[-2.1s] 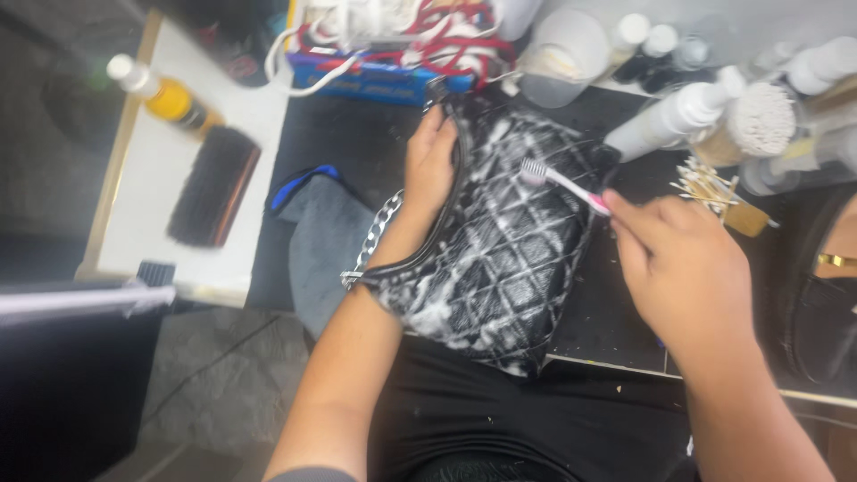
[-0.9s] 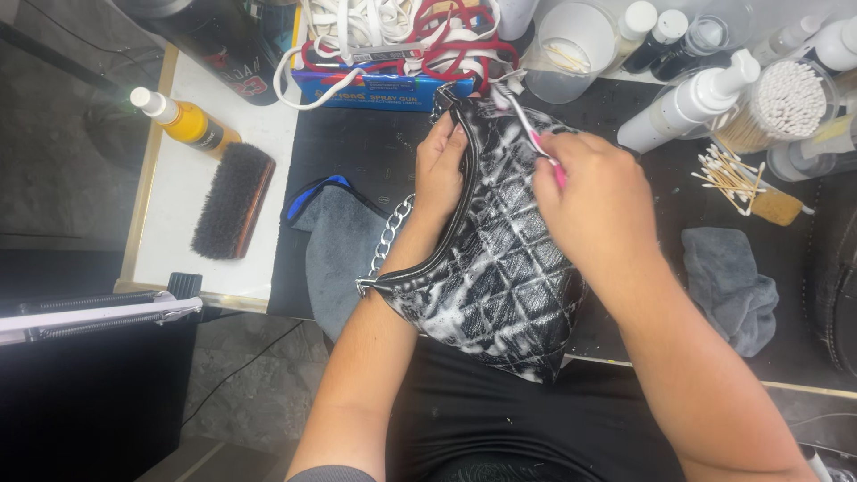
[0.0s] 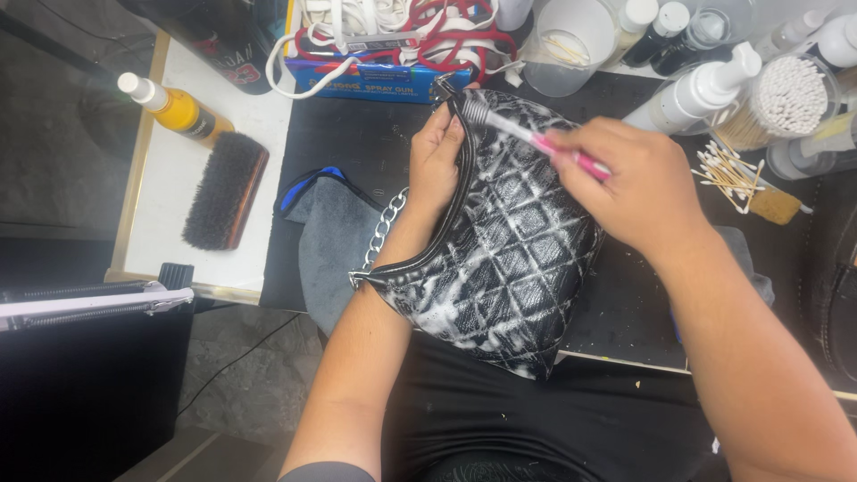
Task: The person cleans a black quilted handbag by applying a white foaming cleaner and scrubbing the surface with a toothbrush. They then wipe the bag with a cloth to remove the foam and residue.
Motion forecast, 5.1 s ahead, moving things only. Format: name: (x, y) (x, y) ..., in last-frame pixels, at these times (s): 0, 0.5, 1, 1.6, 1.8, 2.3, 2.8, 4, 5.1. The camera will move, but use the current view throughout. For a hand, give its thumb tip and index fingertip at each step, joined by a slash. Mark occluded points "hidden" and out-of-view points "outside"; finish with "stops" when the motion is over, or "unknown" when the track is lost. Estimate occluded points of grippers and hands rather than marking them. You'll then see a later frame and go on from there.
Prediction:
black quilted handbag: (503, 241) (506, 237) (510, 230) (515, 224) (517, 211) (518, 217) (513, 213) (501, 221) (503, 231)
pink and white toothbrush: (542, 141) (564, 180) (537, 236) (495, 281) (441, 316) (471, 307) (441, 310) (473, 294) (516, 245)
right hand: (554, 166)/(548, 147) (589, 199)/(575, 177) (555, 258)/(550, 245) (512, 301)/(502, 279) (463, 336)/(453, 316) (493, 330)/(487, 317) (484, 334)/(453, 313) (514, 290)/(480, 287) (532, 261)/(528, 245)

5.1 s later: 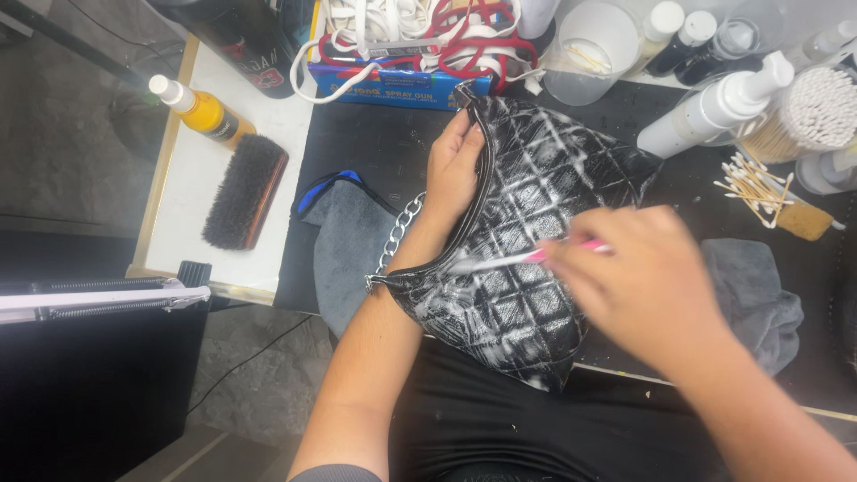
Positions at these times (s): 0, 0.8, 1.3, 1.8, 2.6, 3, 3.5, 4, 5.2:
black quilted handbag: (520, 241) (523, 248) (521, 243) (523, 237) (518, 240) (530, 238) (526, 212) (532, 207) (533, 233)
pink and white toothbrush: (536, 256) (670, 210) (665, 272) (717, 200) (593, 135) (574, 189) (489, 294) (484, 327) (598, 354)
right hand: (551, 273)/(548, 257) (674, 227)/(682, 211) (676, 286)/(676, 267) (735, 229)/(737, 208) (617, 160)/(612, 140) (600, 208)/(589, 191) (523, 318)/(496, 295) (530, 349)/(492, 320) (627, 380)/(606, 356)

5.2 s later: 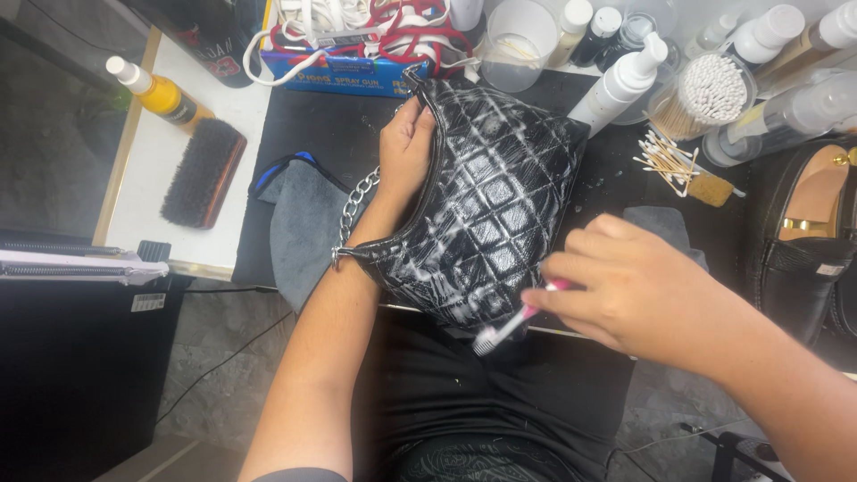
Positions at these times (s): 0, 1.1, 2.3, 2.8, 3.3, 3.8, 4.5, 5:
black quilted handbag: (482, 212) (480, 213) (482, 215) (485, 211) (483, 218) (485, 235) (480, 228) (485, 218)
pink and white toothbrush: (533, 308) (601, 221) (679, 184) (665, 194) stops
small gray and blue cloth: (663, 230) (663, 230) (663, 230) (672, 247) (631, 124) (436, 90) (505, 126) (538, 196)
left hand: (430, 107)/(439, 91) (435, 112)/(442, 97) (437, 112)/(443, 97) (435, 114)/(443, 98) (433, 115)/(441, 108) (434, 120)/(438, 117) (433, 117)/(442, 106) (434, 117)/(441, 110)
right hand: (554, 324)/(534, 303) (607, 240)/(607, 224) (692, 191)/(683, 181) (649, 289)/(680, 250) (630, 166)/(671, 119) (443, 111)/(436, 53) (521, 154)/(514, 108) (534, 245)/(521, 196)

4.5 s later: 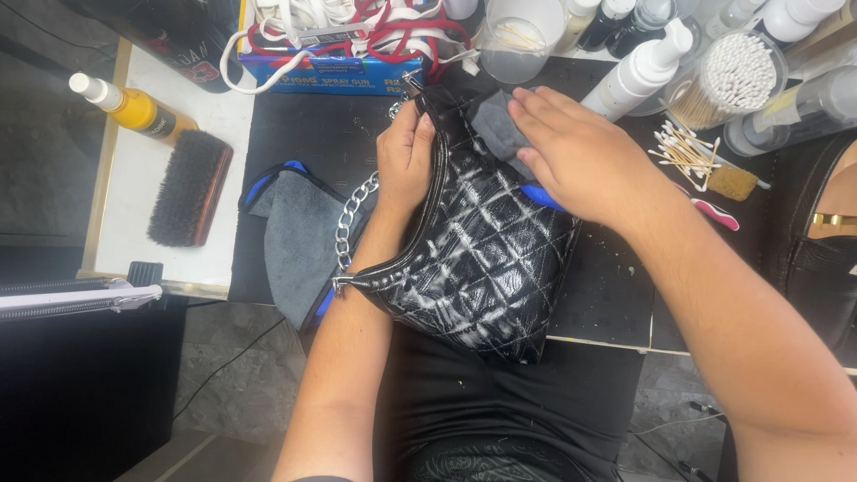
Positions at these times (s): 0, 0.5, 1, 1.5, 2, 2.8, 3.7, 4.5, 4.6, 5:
black quilted handbag: (482, 234) (487, 223) (486, 218) (493, 225) (490, 226) (494, 237) (520, 217) stops
small gray and blue cloth: (506, 134) (554, 221) (556, 331) (710, 291) (588, 213) (488, 148) (482, 270) (645, 257) (653, 253) (660, 256)
left hand: (426, 115)/(436, 102) (428, 115)/(435, 106) (430, 118)/(439, 109) (438, 120)/(428, 113) (443, 130)/(435, 120) (367, 129)/(480, 104) (398, 145)/(491, 109) (412, 131)/(485, 93) (415, 132)/(483, 96) (415, 139)/(479, 90)
right hand: (525, 156)/(516, 104) (541, 259)/(526, 206) (545, 367)/(534, 335) (683, 242)/(693, 214) (586, 233)/(613, 185) (484, 133)/(475, 73) (534, 312)/(487, 298) (664, 231)/(653, 210) stops

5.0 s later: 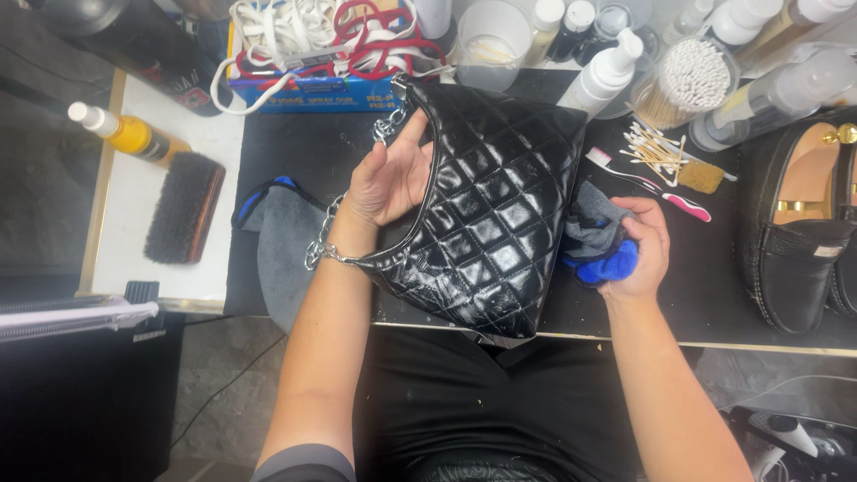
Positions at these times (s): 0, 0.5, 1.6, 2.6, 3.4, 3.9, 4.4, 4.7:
black quilted handbag: (485, 214) (476, 221) (485, 216) (404, 250) (421, 249) (412, 254) (417, 260) (423, 259)
small gray and blue cloth: (599, 237) (614, 222) (581, 316) (491, 290) (569, 237) (521, 244) (483, 228) (465, 229)
left hand: (378, 145)/(443, 101) (385, 161)/(429, 132) (412, 203)/(447, 189) (452, 253)/(471, 251) (445, 230)/(473, 225) (445, 241)/(469, 237) (443, 248)/(468, 233) (432, 237)/(458, 220)
right hand: (632, 222)/(619, 202) (650, 216)/(649, 186) (602, 326)/(604, 305) (495, 335)/(493, 306) (608, 210)/(597, 210) (519, 294)/(537, 252) (501, 252)/(501, 208) (487, 283)/(471, 247)

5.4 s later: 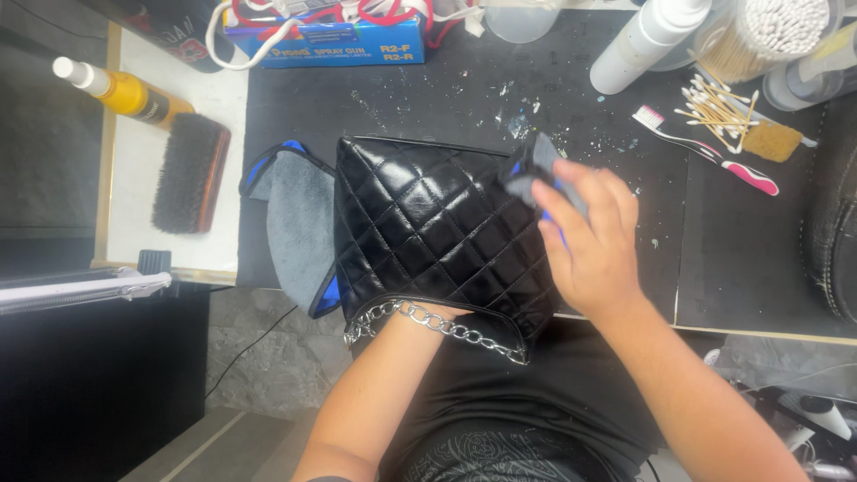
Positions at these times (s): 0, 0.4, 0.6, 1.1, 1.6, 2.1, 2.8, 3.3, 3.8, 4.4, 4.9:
black quilted handbag: (445, 230) (444, 228) (463, 221) (459, 227) (473, 197) (471, 169) (482, 179) (513, 153) (486, 163) (488, 173) (480, 168)
small gray and blue cloth: (538, 177) (442, 175) (420, 252) (489, 278) (575, 150) (580, 130) (387, 55) (518, 140) (649, 225) (686, 189) (505, 197)
left hand: (449, 200)/(479, 178) (456, 218)/(479, 197) (449, 223)/(473, 208) (440, 212)/(473, 195) (458, 155)/(506, 140) (424, 151)/(463, 136) (442, 146)/(483, 137) (430, 185)/(456, 178) (450, 166)/(479, 151) (429, 173)/(466, 159) (427, 171)/(463, 157)
right hand: (545, 220)/(539, 188) (447, 253)/(418, 215) (452, 321)/(420, 297) (505, 324)/(491, 314) (562, 158)/(562, 131) (575, 138)/(575, 112) (408, 131)/(380, 110) (370, 241)/(345, 235) (678, 217)/(665, 206) (669, 200)/(681, 171) (532, 235)/(508, 218)

